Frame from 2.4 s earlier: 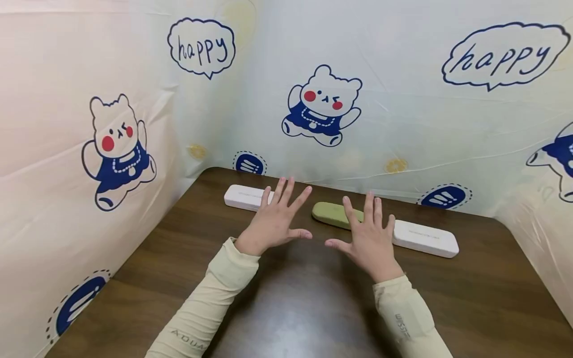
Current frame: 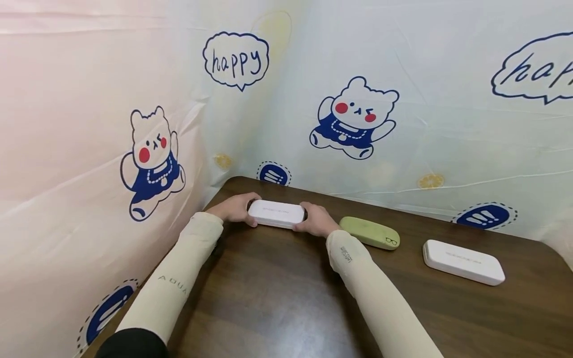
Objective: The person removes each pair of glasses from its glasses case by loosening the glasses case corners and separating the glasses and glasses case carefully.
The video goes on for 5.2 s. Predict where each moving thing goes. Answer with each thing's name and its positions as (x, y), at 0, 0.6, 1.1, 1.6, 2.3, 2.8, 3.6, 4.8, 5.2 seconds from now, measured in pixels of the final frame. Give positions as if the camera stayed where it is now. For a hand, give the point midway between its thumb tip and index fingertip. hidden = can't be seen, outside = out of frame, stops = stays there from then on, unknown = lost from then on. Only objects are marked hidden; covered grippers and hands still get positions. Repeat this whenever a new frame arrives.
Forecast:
white glasses case: (276, 214) (292, 243) (325, 295) outside (373, 357) (374, 355) (377, 353) (383, 356) (386, 357)
left hand: (250, 212) (262, 240) (287, 285) (322, 348) (321, 344) (319, 344) (320, 347) (318, 347) (323, 346)
right hand: (288, 216) (306, 245) (339, 292) outside outside outside (384, 356) (391, 334) (391, 333)

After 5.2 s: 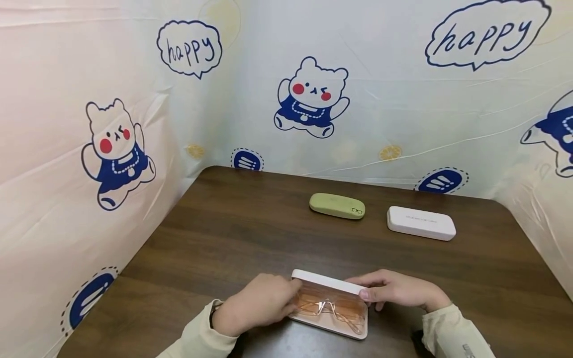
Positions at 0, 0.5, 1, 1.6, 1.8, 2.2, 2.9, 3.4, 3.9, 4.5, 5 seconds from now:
clear-framed glasses: (328, 310) (328, 309) (325, 309) (306, 302) (294, 295) (272, 283) (240, 257) (230, 233) (227, 226) stops
left hand: (286, 306) (288, 307) (289, 304) (272, 297) (261, 291) (239, 278) (207, 259) (199, 240) (197, 226) (198, 227) (264, 282)

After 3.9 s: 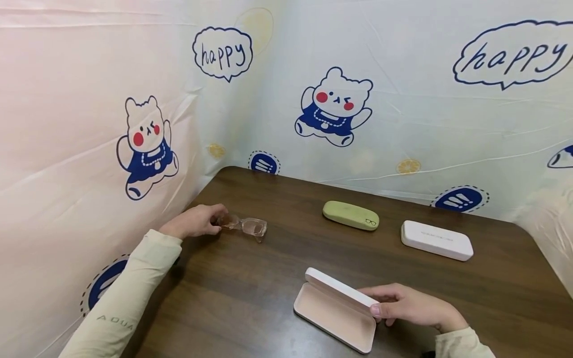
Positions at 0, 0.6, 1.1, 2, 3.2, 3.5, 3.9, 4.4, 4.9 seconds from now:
white glasses case: (337, 309) (337, 309) (336, 310) (334, 314) (331, 315) (331, 317) (332, 313) (325, 272) (309, 234)
left hand: (214, 223) (215, 224) (277, 283) (291, 308) (296, 309) (298, 313) (300, 306) (293, 269) (282, 230)
right hand: (355, 302) (355, 302) (355, 304) (353, 305) (338, 325) (335, 325) (334, 321) (333, 279) (321, 240)

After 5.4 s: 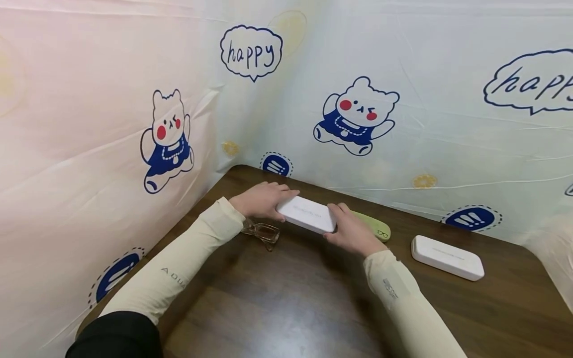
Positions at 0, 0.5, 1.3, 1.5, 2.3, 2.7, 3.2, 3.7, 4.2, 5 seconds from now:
white glasses case: (306, 214) (286, 202) (271, 198) stops
green glasses case: (367, 226) (367, 226) (367, 226) (367, 226) (365, 224) (365, 223) (366, 224) (368, 227) (367, 269) (347, 329)
left hand: (283, 207) (264, 196) (249, 193) (250, 192) (321, 207) (344, 217) (343, 215) (346, 219) (340, 263) (314, 323)
right hand: (316, 220) (294, 208) (279, 205) (279, 202) (329, 204) (363, 222) (370, 228) (373, 233) (376, 274) (359, 345)

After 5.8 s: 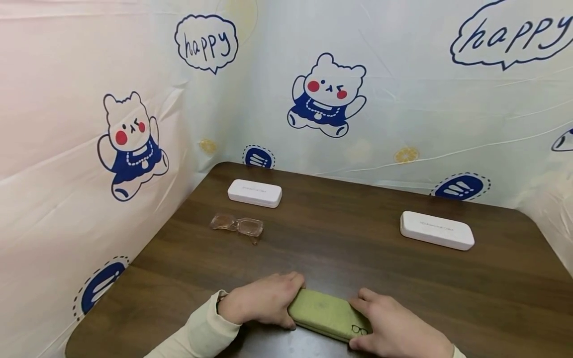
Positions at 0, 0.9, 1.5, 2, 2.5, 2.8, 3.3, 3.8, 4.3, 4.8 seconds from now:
green glasses case: (329, 315) (331, 311) (320, 306) (318, 307) (318, 307) (319, 308) (325, 312) stops
dark-framed amber sunglasses: hidden (329, 315) (320, 313) (318, 313) (321, 314) (322, 316) (342, 290) (345, 255) (340, 249) (333, 251)
right hand: (337, 329) (343, 299) (318, 312) (319, 310) (320, 312) (322, 316) (339, 295) (344, 259) (337, 250) (330, 252)

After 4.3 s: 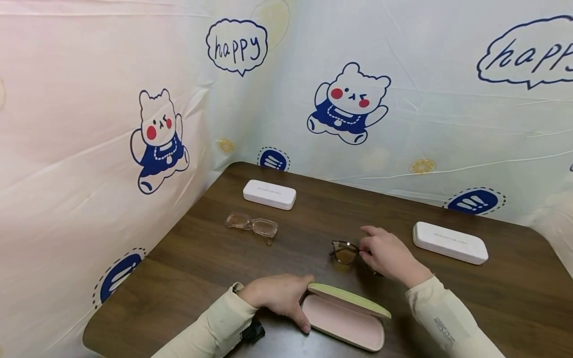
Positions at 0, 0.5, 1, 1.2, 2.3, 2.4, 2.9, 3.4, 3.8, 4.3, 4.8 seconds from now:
green glasses case: (345, 316) (345, 316) (343, 317) (344, 316) (345, 316) (345, 316) (343, 317) (341, 318) (340, 317) (353, 296) (360, 242)
left hand: (303, 312) (303, 311) (304, 311) (306, 311) (307, 303) (307, 304) (305, 307) (310, 314) (311, 314) (319, 291) (329, 238)
right hand: (354, 255) (347, 257) (341, 289) (341, 301) (360, 318) (360, 319) (356, 332) (354, 335) (355, 334) (366, 306) (374, 250)

